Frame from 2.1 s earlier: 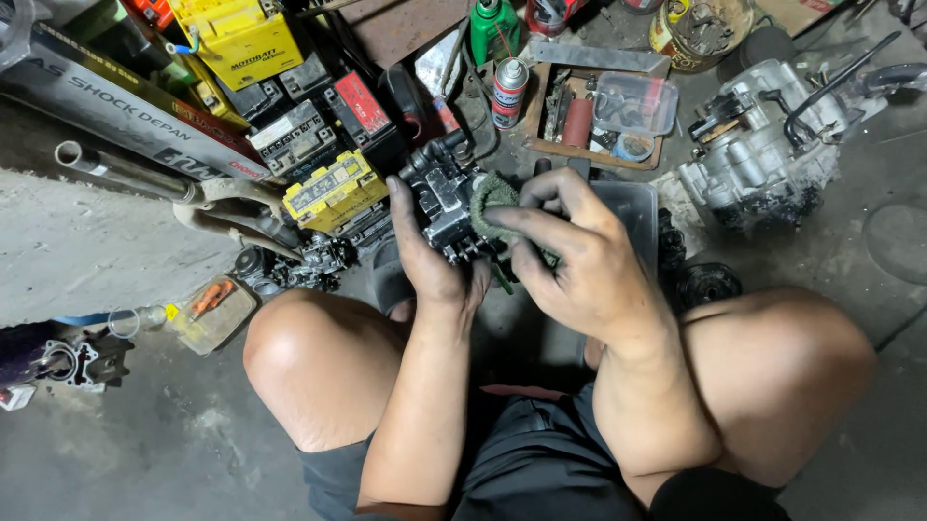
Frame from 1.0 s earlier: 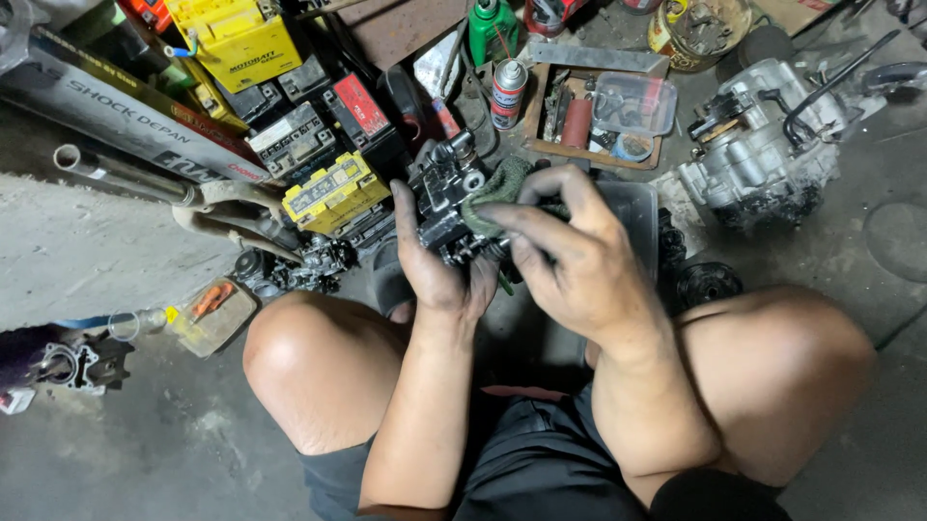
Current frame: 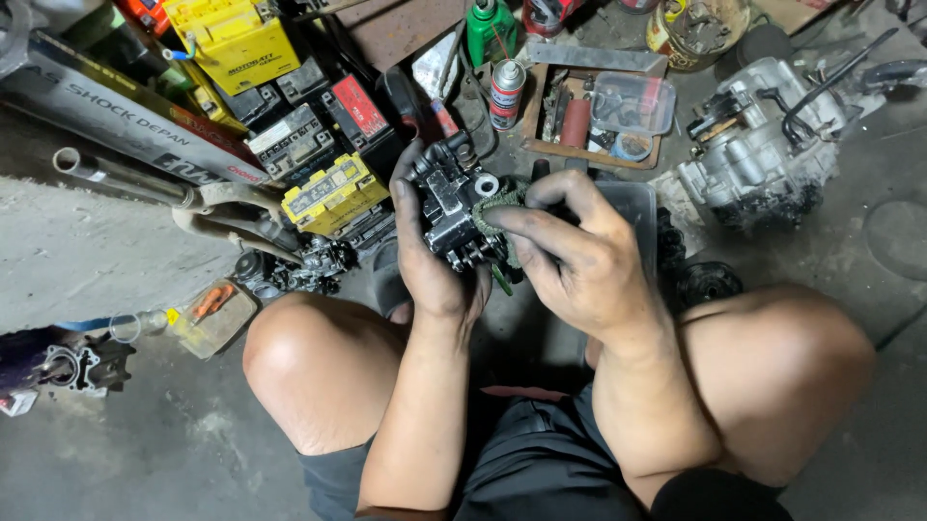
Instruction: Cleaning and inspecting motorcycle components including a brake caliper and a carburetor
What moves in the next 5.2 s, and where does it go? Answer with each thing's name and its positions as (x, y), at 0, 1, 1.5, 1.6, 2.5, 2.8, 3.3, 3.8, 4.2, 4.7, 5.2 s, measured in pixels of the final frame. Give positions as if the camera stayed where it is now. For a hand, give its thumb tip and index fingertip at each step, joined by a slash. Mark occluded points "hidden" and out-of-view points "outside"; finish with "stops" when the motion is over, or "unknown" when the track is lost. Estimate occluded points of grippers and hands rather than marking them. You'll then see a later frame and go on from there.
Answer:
black brake caliper: (459, 207) (481, 214) (492, 228) (494, 229) (504, 219) (493, 222) (498, 220) (504, 218) (506, 216) (513, 222) (495, 228)
green cloth: (497, 214) (526, 197) (566, 202) (536, 193) (579, 188) (550, 204) (554, 224) (548, 207) (555, 216) (584, 209) (571, 209)
left hand: (398, 186)/(420, 143) (437, 196)/(485, 165) (463, 214)/(501, 137) (471, 220)/(494, 138) (473, 217)/(470, 134) (465, 219)/(460, 135) (476, 226)/(460, 140) (488, 224)/(464, 141) (497, 224)/(466, 142) (488, 220)/(459, 137) (444, 212)/(480, 131)
right hand: (518, 228)/(493, 213) (511, 218)/(509, 196) (545, 215)/(591, 198) (530, 215)/(526, 208) (603, 207)/(580, 184) (547, 217)/(540, 184) (553, 222)/(534, 206) (559, 214)/(541, 205) (560, 223)/(547, 203) (586, 202)/(578, 186) (573, 210)/(570, 194)

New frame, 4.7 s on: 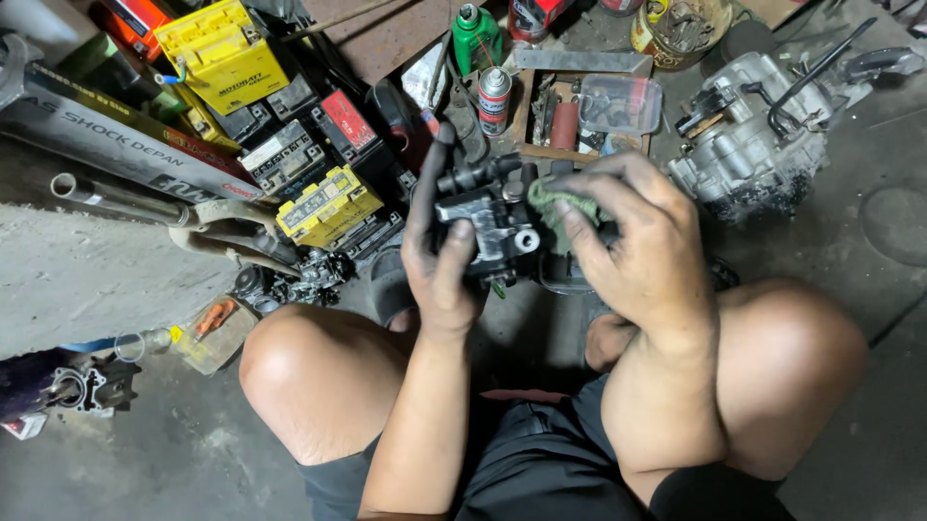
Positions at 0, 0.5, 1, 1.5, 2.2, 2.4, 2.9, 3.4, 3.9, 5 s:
black brake caliper: (491, 224) (476, 231) (480, 237) (505, 221) (505, 221) (497, 220) (500, 224) (478, 208) (465, 200) (480, 201)
green cloth: (561, 208) (545, 209) (538, 236) (559, 233) (547, 223) (566, 233) (538, 217) (530, 236) (515, 233) (544, 254)
left hand: (465, 223)/(436, 144) (424, 218)/(458, 138) (435, 204)/(474, 177) (457, 209)/(491, 163) (489, 223)/(482, 155) (466, 215)/(478, 154) (475, 221)/(474, 155) (440, 200)/(442, 156) (423, 191)/(436, 155) (438, 186)/(447, 153)
right hand: (563, 201)/(554, 186) (547, 210)/(544, 194) (488, 286)/(517, 202) (513, 269)/(547, 206) (545, 232)/(530, 204) (562, 232)/(547, 211) (537, 229)/(523, 196) (524, 253)/(512, 231) (512, 252)/(500, 227) (546, 252)/(528, 238)

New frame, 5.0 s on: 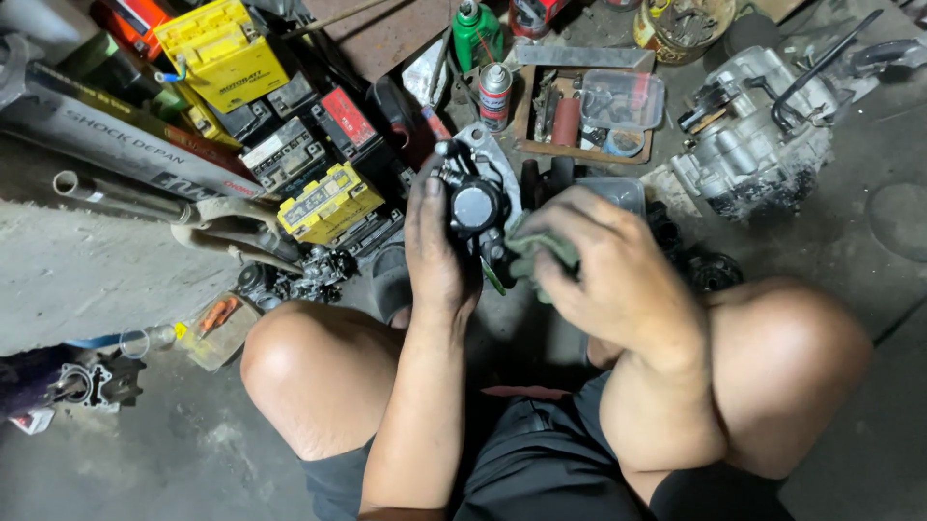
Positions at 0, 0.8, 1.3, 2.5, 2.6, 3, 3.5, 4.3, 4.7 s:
black brake caliper: (475, 200) (461, 181) (462, 177) (457, 185) (444, 186) (454, 180) (456, 190) (520, 268) (500, 240)
green cloth: (539, 252) (512, 246) (482, 225) (505, 227) (510, 229) (484, 218) (547, 207) (561, 232) (560, 229)
left hand: (432, 185)/(442, 152) (422, 178)/(446, 161) (435, 175)/(427, 164) (435, 191)/(404, 188) (420, 183)/(392, 182) (421, 182)/(420, 174) (411, 192)/(446, 165) (520, 267)/(530, 187) (482, 234)/(490, 159)
right hand: (541, 250)/(523, 237) (503, 243)/(503, 225) (489, 244)/(483, 235) (500, 241)/(497, 227) (509, 234)/(507, 219) (484, 237)/(479, 221) (568, 204)/(572, 188) (541, 192)/(547, 188) (549, 210)/(557, 205)

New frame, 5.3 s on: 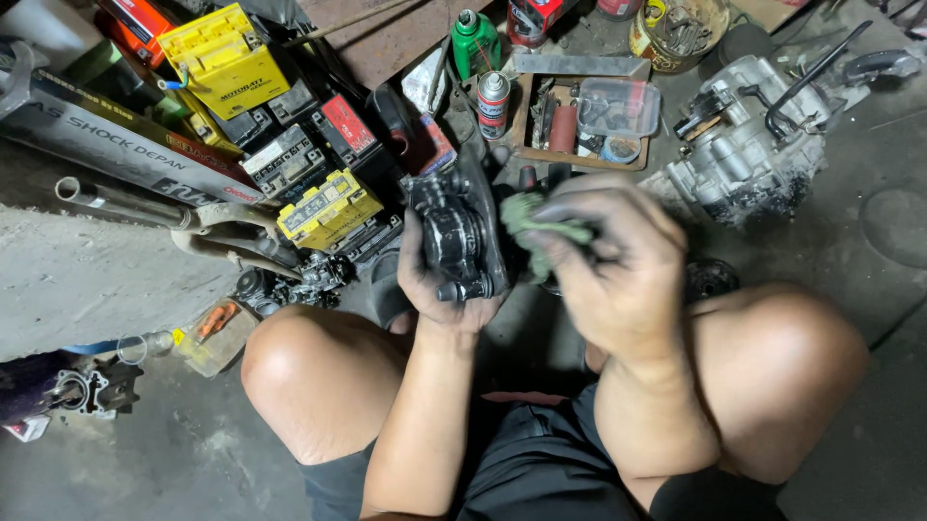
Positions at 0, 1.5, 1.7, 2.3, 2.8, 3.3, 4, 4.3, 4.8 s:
black brake caliper: (456, 232) (456, 218) (470, 213) (530, 213) (596, 186) (627, 191) (640, 168) (635, 135) (675, 21)
green cloth: (537, 229) (637, 206) (610, 215) (568, 251) stops
left hand: (409, 214)/(466, 162) (411, 197)/(481, 162) (425, 190)/(495, 161) (483, 183)/(534, 171) (575, 188)/(519, 148) (541, 204)/(560, 151) (626, 208)/(588, 141) (612, 159)/(586, 104) (644, 33)/(644, 40)
right hand: (528, 221)/(541, 218) (727, 181)/(738, 171) (652, 176)/(648, 167) (604, 197)/(603, 191) (569, 222)/(572, 171) (618, 197)/(614, 166) (644, 180)/(635, 190) (606, 168)/(621, 141) (658, 45)/(660, 35)

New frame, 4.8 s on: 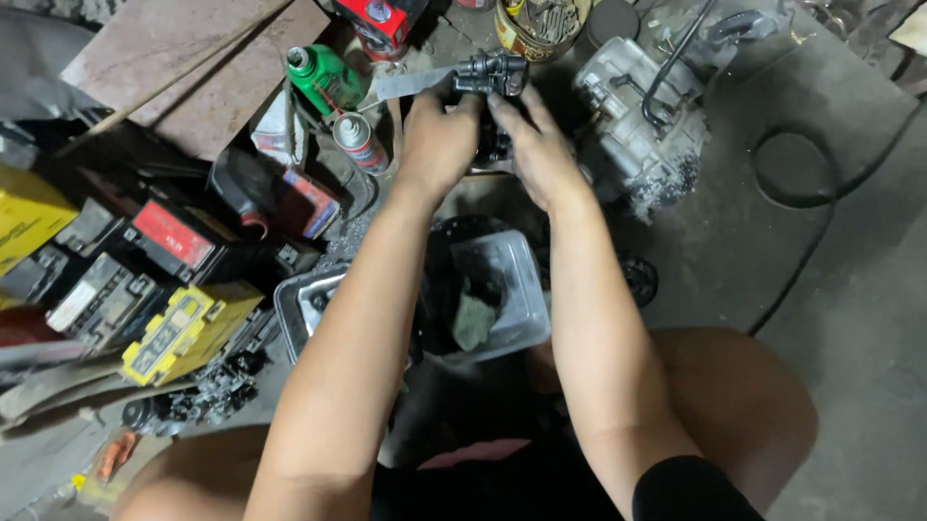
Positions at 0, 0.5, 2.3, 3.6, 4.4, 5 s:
black brake caliper: (490, 101) (475, 128) (449, 133) stops
metal carburetor: (575, 245) (575, 245) (575, 245) (557, 244) (670, 180) (509, 186)
left hand: (472, 96)/(480, 93) (483, 49)/(471, 76) (664, 136)/(642, 158) (545, 253)/(559, 261) (600, 203)/(577, 191) (406, 192)/(449, 137)
right hand: (494, 101)/(500, 75) (475, 93)/(491, 90) (620, 233)/(611, 233) (566, 253)/(569, 249) (666, 173)/(686, 175) (539, 168)/(530, 156)

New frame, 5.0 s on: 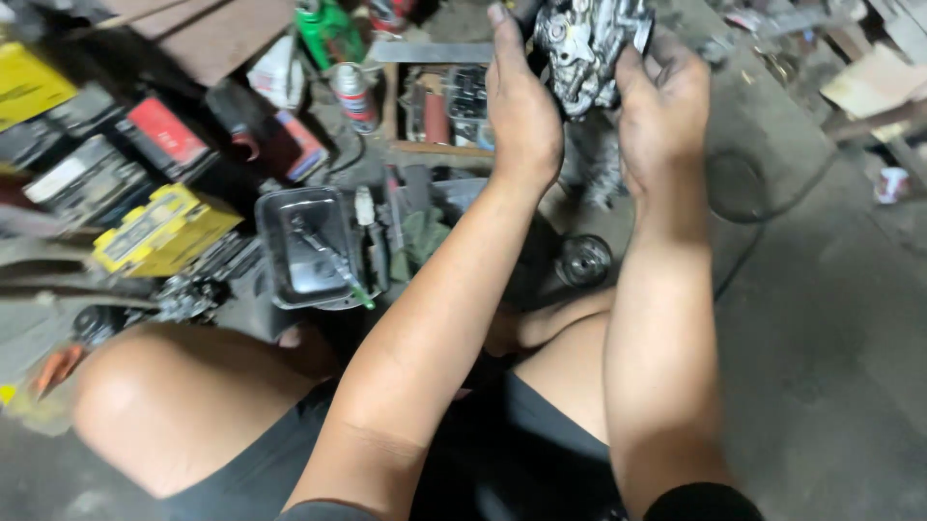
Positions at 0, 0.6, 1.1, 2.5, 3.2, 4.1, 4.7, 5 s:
metal carburetor: (587, 51) (443, 140) (401, 175) (366, 141) (338, 152) (354, 164) (377, 160) (375, 149)
left hand: (497, 17)/outside (330, 109)/(369, 79) (312, 150)/(372, 123) (381, 212)/(322, 119) (295, 116)/(352, 92) (311, 129)/(339, 118) (327, 126)/(353, 121) (314, 112)/(344, 112)
right hand: (617, 44)/(612, 29) (460, 114)/(433, 105) (372, 136)/(339, 136) (425, 130)/(396, 118) (377, 117)/(337, 113) (374, 190)/(388, 163) (400, 192)/(410, 155) (387, 184)/(413, 156)

